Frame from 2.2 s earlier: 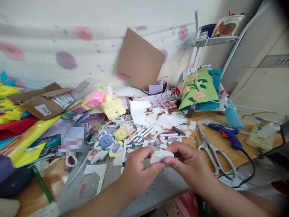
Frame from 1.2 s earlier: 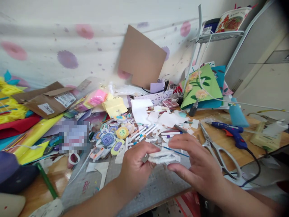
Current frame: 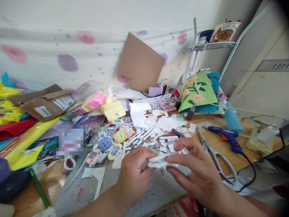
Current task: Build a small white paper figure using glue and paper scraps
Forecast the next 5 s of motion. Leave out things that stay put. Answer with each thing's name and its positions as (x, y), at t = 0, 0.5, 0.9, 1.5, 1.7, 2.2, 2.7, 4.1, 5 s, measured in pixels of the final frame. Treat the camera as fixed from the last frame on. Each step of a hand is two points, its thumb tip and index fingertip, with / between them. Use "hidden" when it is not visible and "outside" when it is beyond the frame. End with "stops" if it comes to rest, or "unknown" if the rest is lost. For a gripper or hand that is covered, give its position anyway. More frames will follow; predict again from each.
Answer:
white padded paper figure: (161, 161) (160, 162) (161, 161) (161, 161) (161, 161) (165, 161) (159, 157) (156, 159) (154, 156)
left hand: (157, 160)/(158, 158) (158, 161)/(160, 160) (161, 162)/(160, 163) (160, 161)/(157, 165) (159, 161)/(158, 164) (166, 169)/(162, 161) (159, 156)/(157, 155) (158, 153)/(147, 154) (155, 150)/(145, 152)
right hand: (173, 165)/(169, 161) (169, 165)/(165, 164) (171, 168)/(173, 159) (167, 164)/(170, 158) (167, 162)/(167, 162) (165, 163)/(166, 162) (167, 151)/(168, 151) (170, 152)/(168, 146) (177, 152)/(179, 159)

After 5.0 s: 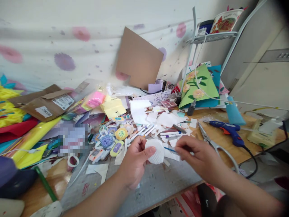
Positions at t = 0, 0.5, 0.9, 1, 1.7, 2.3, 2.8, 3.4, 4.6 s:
white padded paper figure: (155, 151) (144, 143) (152, 147) (153, 149) (154, 155) (162, 157) (164, 162) (99, 187) hidden
left hand: (155, 146)/(145, 148) (144, 133)/(144, 135) (153, 141)/(151, 139) (154, 142)/(151, 141) (152, 143)/(151, 145) (167, 166)/(160, 160) (165, 162)/(159, 166) (102, 186)/(100, 178) (161, 164)/(162, 159)

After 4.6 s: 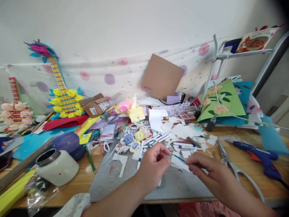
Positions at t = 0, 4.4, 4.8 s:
left hand: (169, 161)/(171, 157) (152, 143)/(151, 146) (153, 142)/(151, 149)

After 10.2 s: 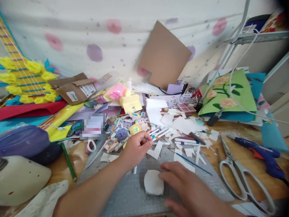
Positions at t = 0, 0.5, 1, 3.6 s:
white padded paper figure: (154, 182) (161, 164) (169, 159) (170, 170)
left hand: (153, 141)/(151, 143) (161, 146)/(160, 152) (167, 160)/(170, 153) (169, 174)/(168, 170)
right hand: (168, 198)/(159, 176) (166, 175)/(158, 158) (172, 168)/(170, 156) (263, 150)/(265, 149)

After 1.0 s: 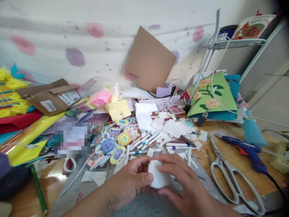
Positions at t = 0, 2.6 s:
white padded paper figure: (158, 174) (162, 184)
left hand: (155, 177)/(160, 166) (160, 190)/(160, 185)
right hand: (163, 184)/(159, 171) (248, 148)/(250, 147)

